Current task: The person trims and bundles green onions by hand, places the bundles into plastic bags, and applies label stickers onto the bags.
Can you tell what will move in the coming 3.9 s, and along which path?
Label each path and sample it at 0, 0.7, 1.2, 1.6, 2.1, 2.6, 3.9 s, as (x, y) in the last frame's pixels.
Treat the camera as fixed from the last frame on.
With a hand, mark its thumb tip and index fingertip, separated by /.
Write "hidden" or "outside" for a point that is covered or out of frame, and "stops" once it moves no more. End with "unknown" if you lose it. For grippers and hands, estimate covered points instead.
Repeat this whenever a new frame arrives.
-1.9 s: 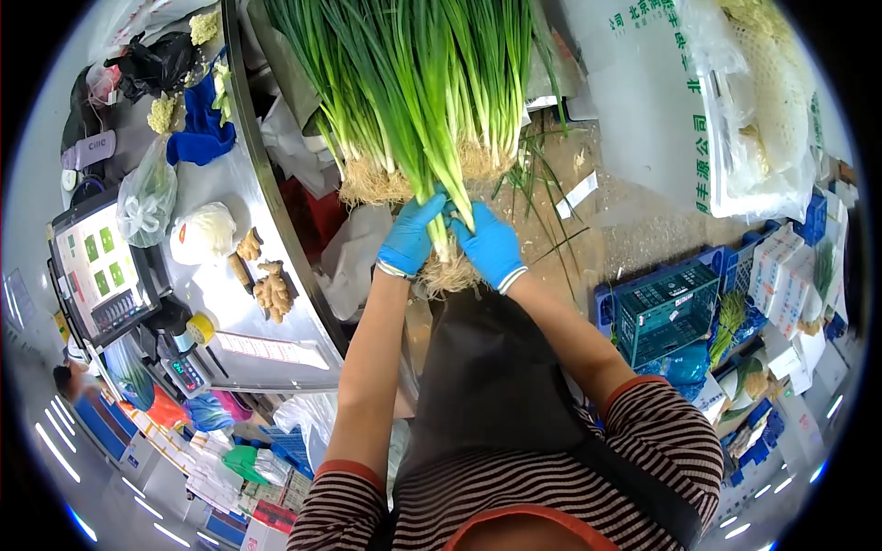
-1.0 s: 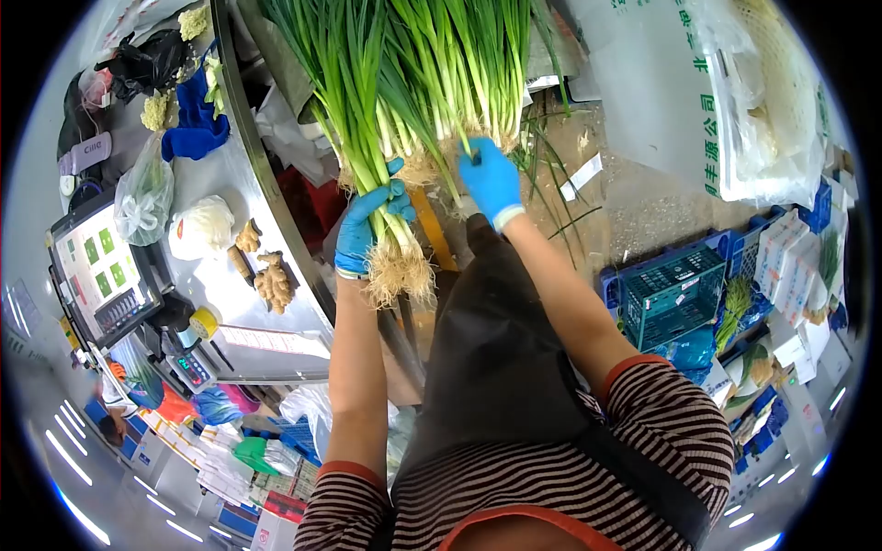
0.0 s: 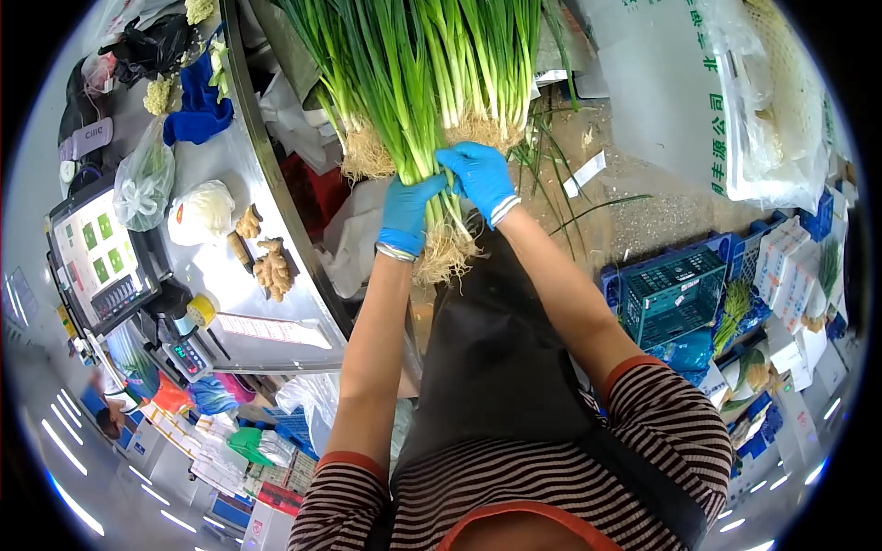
bunch of green onions: (404, 124) (404, 142) (374, 233) (243, 415) (294, 488) (362, 403) (326, 453)
clear plastic bag: (310, 399) (310, 399) (310, 399) (310, 399) (333, 461) (330, 466) (322, 451)
left hand: (442, 175)/(439, 164) (427, 242)/(411, 215) (407, 371)/(386, 344) (345, 486)/(337, 488) (338, 482)/(339, 473) (348, 496)/(343, 490) (291, 394)/(272, 405)
right hand: (441, 155)/(440, 161) (629, 149)/(609, 144) (367, 272)/(336, 264) (261, 439)/(249, 414) (310, 475)/(304, 474) (357, 392)/(356, 384) (399, 266)/(393, 259)

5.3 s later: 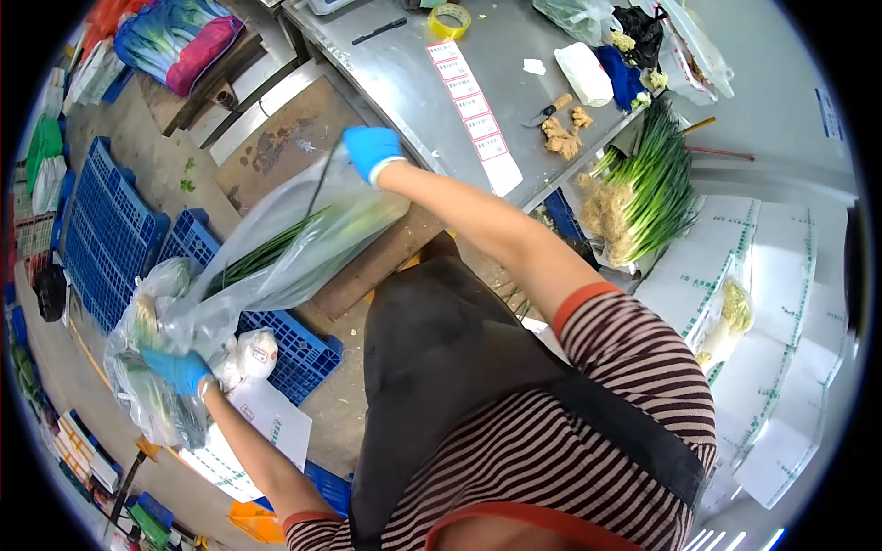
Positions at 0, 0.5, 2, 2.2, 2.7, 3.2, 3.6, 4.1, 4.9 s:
bunch of green onions: (296, 237) (271, 307) (344, 216) (350, 218) (366, 205) (393, 184) (393, 184) (393, 184) (330, 248)
clear plastic bag: (283, 248) (260, 299) (327, 243) (328, 241) (342, 228) (355, 211) (355, 211) (355, 211) (310, 255)
red-bordered label sticker: hidden hidden hidden hidden hidden (463, 116) (463, 116) (485, 109) (325, 234)
left hand: (187, 342)/(155, 340) (144, 425)/(147, 398) (336, 268)/(314, 238) (339, 275)/(329, 273) (309, 252)/(289, 241) (477, 130)/(447, 128) (487, 121)/(474, 120) (494, 120)/(488, 118) (338, 302)/(330, 296)
right hand: (354, 148)/(355, 143) (381, 191)/(370, 190) (334, 267)/(327, 263) (329, 235)/(329, 231) (401, 162)/(393, 138) (477, 103)/(485, 84) (499, 91)/(491, 84) (501, 93)/(499, 96) (337, 236)/(324, 233)

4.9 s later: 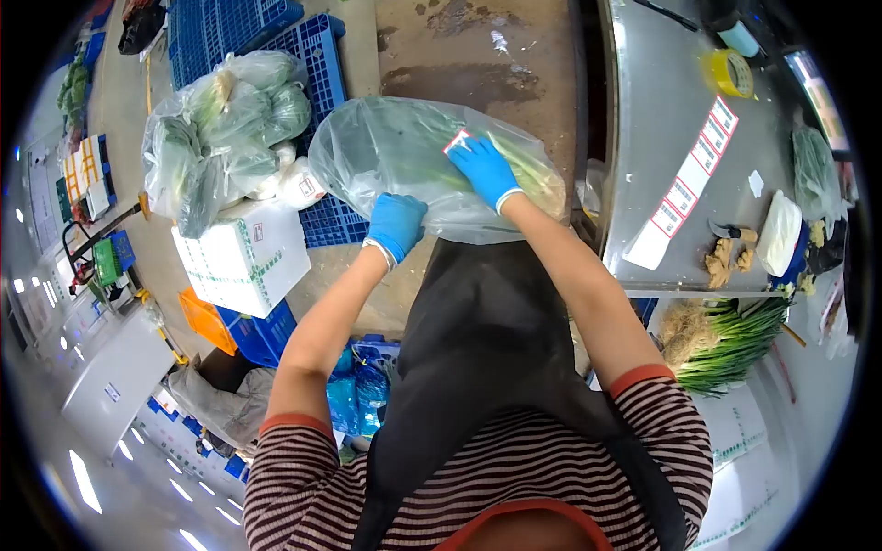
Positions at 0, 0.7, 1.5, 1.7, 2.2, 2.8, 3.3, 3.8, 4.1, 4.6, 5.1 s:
bunch of green onions: (455, 168) (365, 180) hidden hidden hidden hidden hidden hidden hidden hidden hidden
clear plastic bag: (430, 165) (335, 207) (178, 165) (172, 183) hidden hidden hidden hidden hidden hidden hidden
red-bordered label sticker: (456, 142) (431, 191) hidden hidden hidden hidden hidden hidden hidden hidden hidden
clear plastic bag: hidden hidden hidden hidden hidden hidden hidden (788, 294) (791, 343) (723, 413) (709, 405)
left hand: (421, 228)/(418, 216) (383, 246)/(382, 230) (140, 205)/(135, 201) (225, 153)/(216, 141) (695, 326)/(703, 327) (750, 304)/(758, 306) (746, 297)/(752, 298) (750, 301)/(757, 301) (751, 316)/(768, 314) (735, 400)/(738, 373) outside/(692, 530)
right hand: (470, 162)/(459, 149) (481, 190)/(493, 147) (458, 273)/(476, 245) (501, 298)/(515, 274) (705, 316)/(696, 312) (763, 264)/(764, 255) (788, 278)/(788, 274) (786, 299)/(785, 304) (771, 375)/(770, 383) (687, 466)/(689, 463) (715, 404)/(720, 391)

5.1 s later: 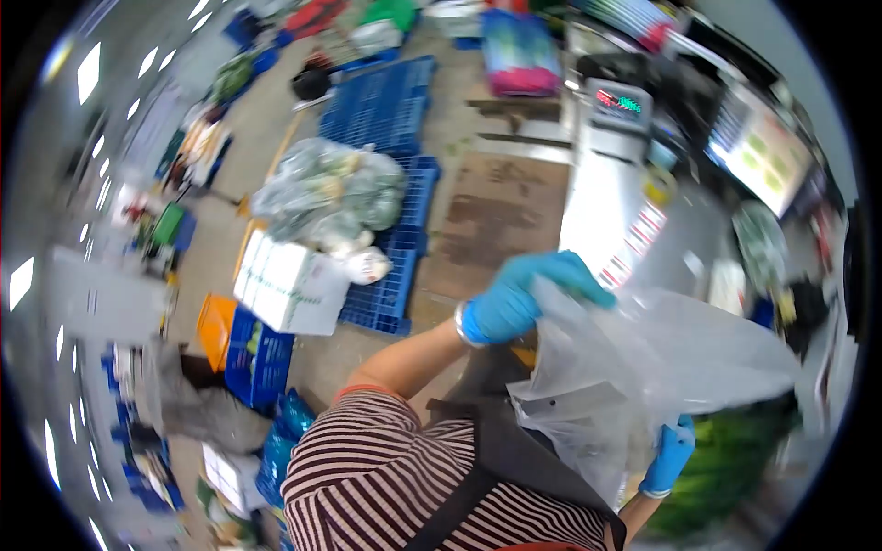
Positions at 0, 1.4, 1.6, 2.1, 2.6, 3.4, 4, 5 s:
clear plastic bag: (641, 372) (488, 190) (505, 221) (507, 231) stops
bunch of green onions: hidden hidden hidden hidden (654, 517) (652, 539) (670, 465) (682, 463)
left hand: (557, 303)/(590, 291) (421, 221)/(424, 201) (444, 237)/(436, 219) (522, 249)/(525, 231) (628, 464)/(639, 468) (643, 517)/(647, 515) (664, 462)/(652, 467) (640, 481)/(641, 478)
right hand: (667, 422)/(670, 409) (516, 206)/(514, 199) (508, 223)/(518, 199) (621, 459)/(624, 461) (639, 506)/(636, 500) (641, 537)/(643, 532) (642, 479)/(637, 471) outside

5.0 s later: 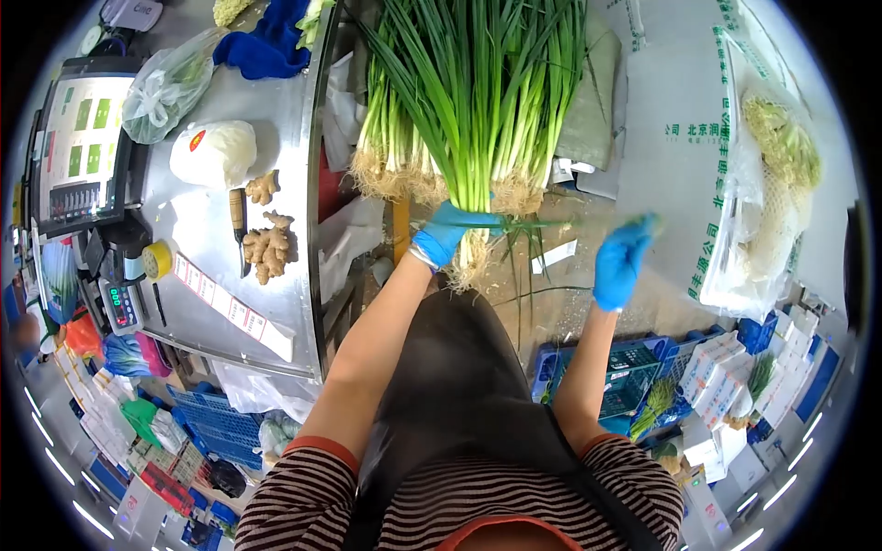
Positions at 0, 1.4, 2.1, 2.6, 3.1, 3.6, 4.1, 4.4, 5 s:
clear plastic bag: (262, 391) (262, 391) (262, 391) (262, 391) (262, 391) (240, 455) (229, 494) (250, 493) (266, 476)
bunch of green onions: (466, 131) (491, 180) (494, 238) (343, 358) (195, 415) (181, 428) (190, 494) (247, 496) (187, 526)
left hand: (492, 220)/(493, 205) (500, 280)/(500, 262) (484, 393)/(506, 377) (312, 419)/(300, 411) (296, 422)/(297, 419) (268, 485)/(266, 478) (227, 523)/(218, 514) (262, 532)/(254, 525) (257, 524)/(254, 512)
right hand: (635, 246)/(627, 225) (611, 231)/(571, 210) (545, 211)/(459, 199) (329, 374)/(284, 295) (199, 442)/(190, 408) (198, 460)/(192, 436) (232, 501)/(213, 490) (252, 483)/(238, 477) (183, 534)/(172, 525)

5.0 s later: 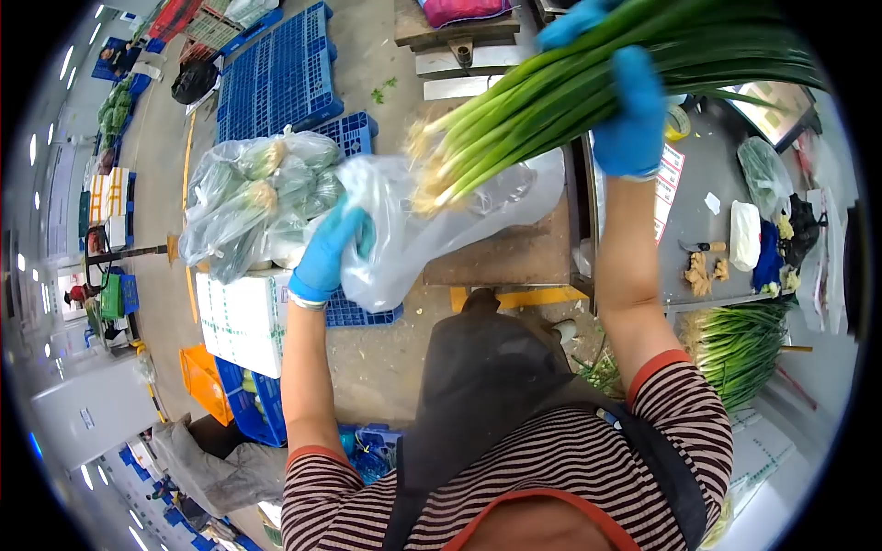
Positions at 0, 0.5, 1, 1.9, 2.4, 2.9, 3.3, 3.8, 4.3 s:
clear plastic bag: (434, 220) (404, 222) (443, 204) (453, 231) stops
bunch of green onions: (586, 90) (374, 232) (438, 216) (438, 216) (438, 216) (438, 216) (438, 216) hidden hidden
bunch of green onions: hidden hidden hidden hidden hidden (741, 414) (745, 429) (712, 406) (698, 406)
left hand: (353, 211)/(362, 196) (252, 238)/(260, 218) (329, 208)/(294, 196) (669, 384)/(685, 368) (641, 393)/(647, 374) (621, 393)/(627, 374) (610, 407)/(615, 396) (677, 412)/(672, 410) (681, 435)/(678, 431)
right hand: (596, 65)/(573, 19) (444, 227)/(435, 208) (467, 241)/(460, 218) (681, 417)/(679, 418) (684, 402)/(671, 401) (709, 424)/(700, 420) (725, 438)/(725, 426) (685, 424)/(680, 409) (667, 430)/(658, 431)

